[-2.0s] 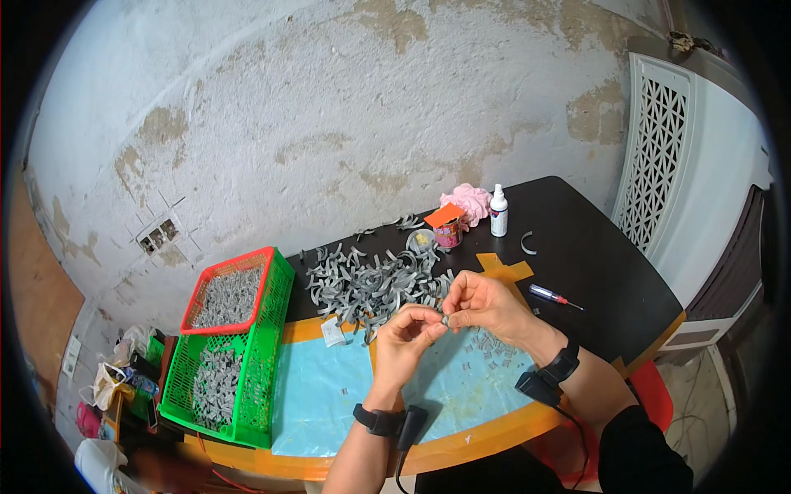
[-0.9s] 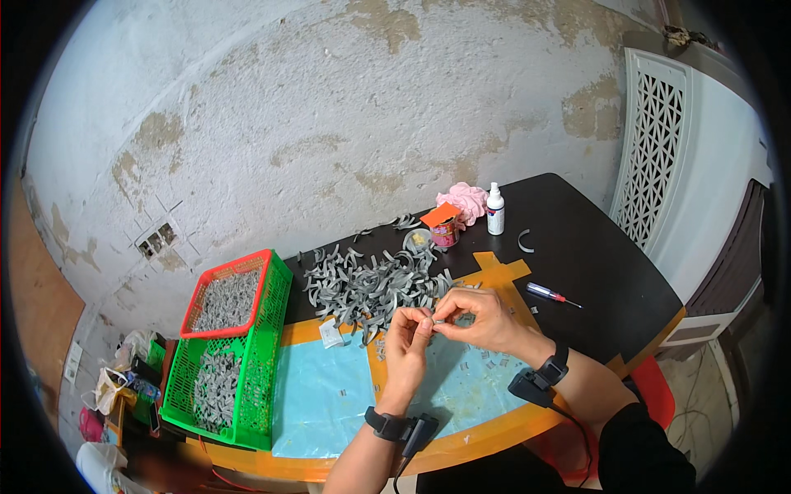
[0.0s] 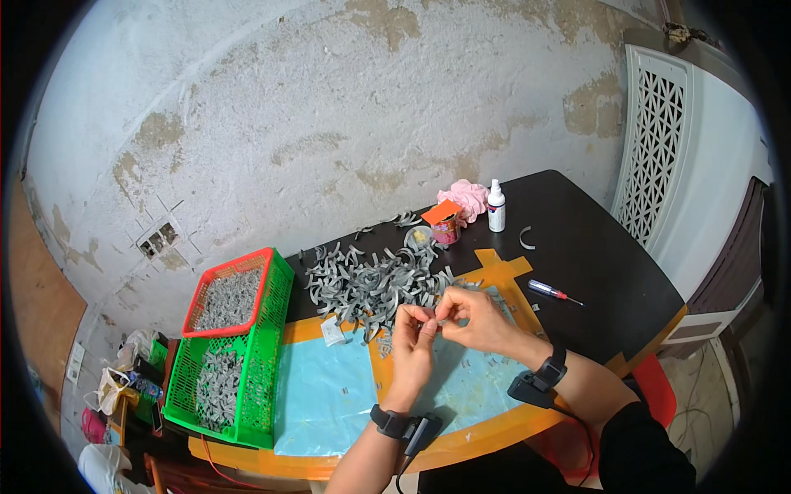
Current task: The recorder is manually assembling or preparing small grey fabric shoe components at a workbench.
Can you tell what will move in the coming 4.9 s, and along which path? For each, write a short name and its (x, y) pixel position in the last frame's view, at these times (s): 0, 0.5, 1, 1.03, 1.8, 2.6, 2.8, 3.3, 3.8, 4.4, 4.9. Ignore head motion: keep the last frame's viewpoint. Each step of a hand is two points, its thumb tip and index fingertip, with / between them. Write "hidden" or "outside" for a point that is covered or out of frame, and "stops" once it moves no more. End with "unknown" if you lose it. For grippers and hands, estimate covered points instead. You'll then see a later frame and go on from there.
small grey fabric strip: (438, 322) (443, 314) (407, 310) (389, 308) hidden hidden hidden hidden hidden hidden hidden
small grey fabric strip: hidden hidden hidden hidden hidden (421, 312) (428, 326) (437, 313) (433, 312) (434, 320) (447, 294)
left hand: (432, 317)/(426, 316) (446, 316)/(438, 313) (399, 310)/(399, 302) (387, 308)/(386, 298) (355, 340)/(358, 328) (413, 314)/(414, 308) (429, 321)/(427, 319) (431, 343)/(424, 338) (430, 332)/(427, 328) (437, 324)/(435, 323) (465, 351)/(466, 342)
right hand: (447, 319)/(449, 318) (449, 318)/(454, 313) (446, 304)/(444, 300) (447, 299)/(445, 295) (439, 336)/(424, 334) (439, 317)/(439, 306) (436, 332)/(435, 321) (447, 314)/(444, 313) (443, 313)/(436, 309) (446, 319)/(438, 318) (457, 292)/(454, 291)

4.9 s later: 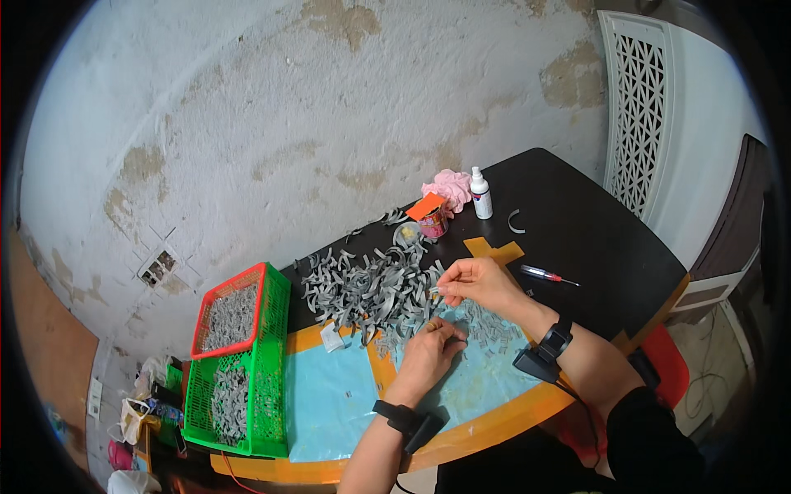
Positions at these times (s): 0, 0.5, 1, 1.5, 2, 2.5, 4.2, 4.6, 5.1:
small grey fabric strip: (435, 290) (426, 308) (426, 315) (430, 318) (427, 317) (432, 315) (440, 329) (434, 325) (429, 325)
left hand: (461, 344)/(462, 335) (416, 318)/(418, 307) (418, 321)/(420, 308) (423, 322)/(425, 312) (421, 321)/(422, 311) (427, 324)/(428, 313) (432, 331)/(434, 322) (430, 325)/(431, 320) (424, 325)/(423, 323)
right hand: (445, 288)/(442, 286) (436, 306)/(430, 304) (438, 310)/(432, 309) (440, 313)/(434, 312) (439, 313)/(435, 310) (439, 315)/(442, 310) (447, 324)/(447, 325) (441, 324)/(440, 323) (442, 322)/(440, 322)

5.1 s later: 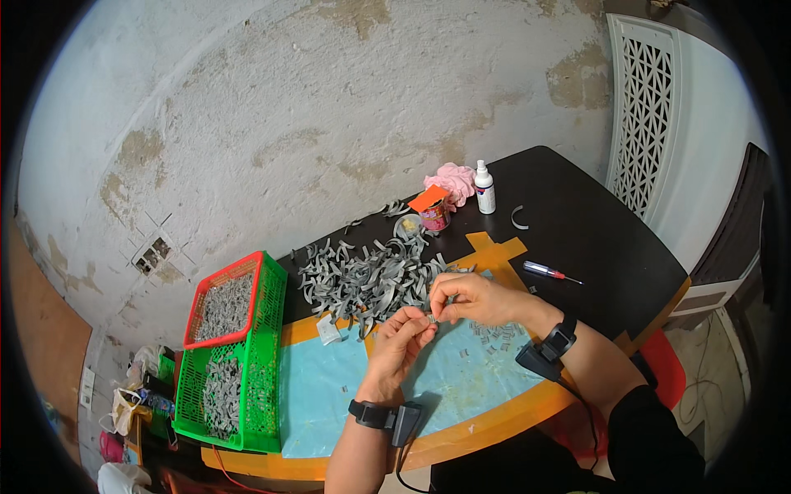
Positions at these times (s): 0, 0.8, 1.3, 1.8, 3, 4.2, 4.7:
small grey fabric strip: (431, 319) (428, 311) (426, 307) (424, 301) (435, 318) (429, 312) (428, 312)
left hand: (426, 319)/(424, 317) (422, 314)/(412, 310) (412, 308)/(412, 306) (421, 312)/(420, 299) (439, 325)/(430, 315) (428, 319)/(425, 310) (431, 319)/(425, 305)
right hand: (445, 316)/(443, 316) (436, 318)/(425, 306) (433, 306)/(429, 300) (431, 305)/(428, 301) (444, 311)/(437, 310) (441, 309)/(438, 300) (439, 306)/(435, 297)

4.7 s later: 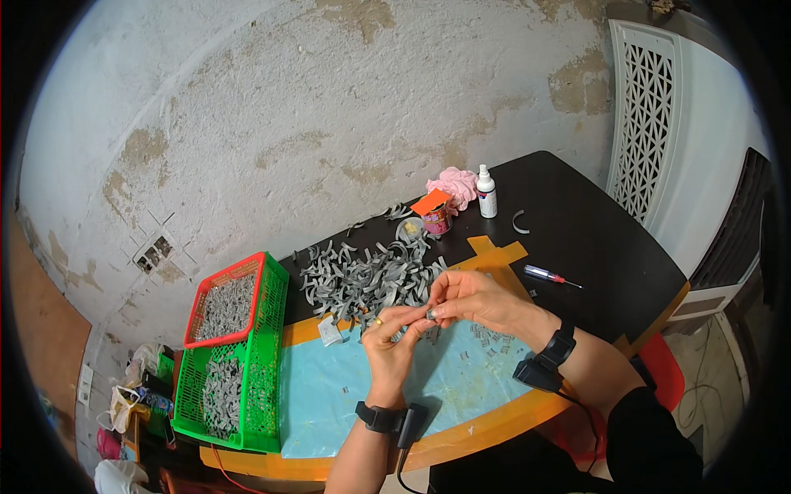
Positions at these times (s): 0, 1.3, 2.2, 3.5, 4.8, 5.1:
right hand: (441, 309)/(437, 299) (439, 312)/(436, 299) (434, 314)/(433, 302) (439, 315)/(443, 300) (440, 309)/(436, 314) (444, 312)/(444, 319)

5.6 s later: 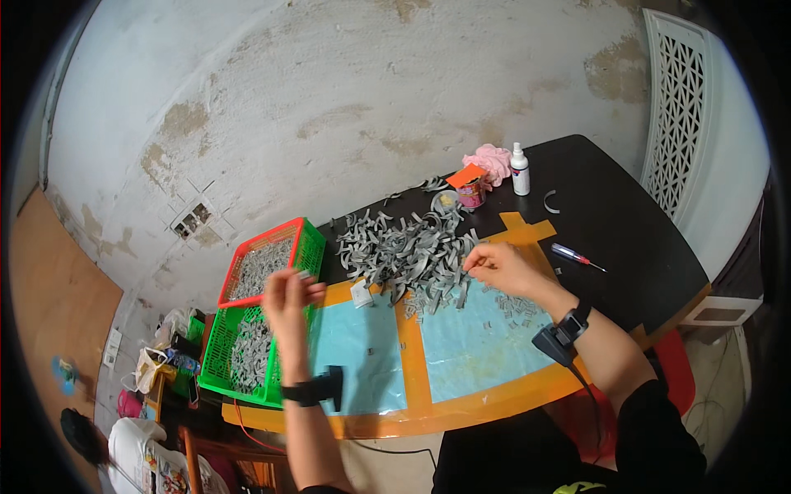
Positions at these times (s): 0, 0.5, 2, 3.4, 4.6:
small grey fabric strip: hidden (447, 286) (451, 263) (454, 290) (452, 291)
left hand: (295, 278)/(299, 277) (388, 311)/(385, 295) (451, 292)/(453, 283) (453, 294)/(450, 281) (447, 292)/(446, 284)
right hand: (470, 275)/(468, 271) (459, 289)/(455, 283) (466, 261)/(455, 261) (464, 286)/(463, 286) (464, 288)/(456, 288)

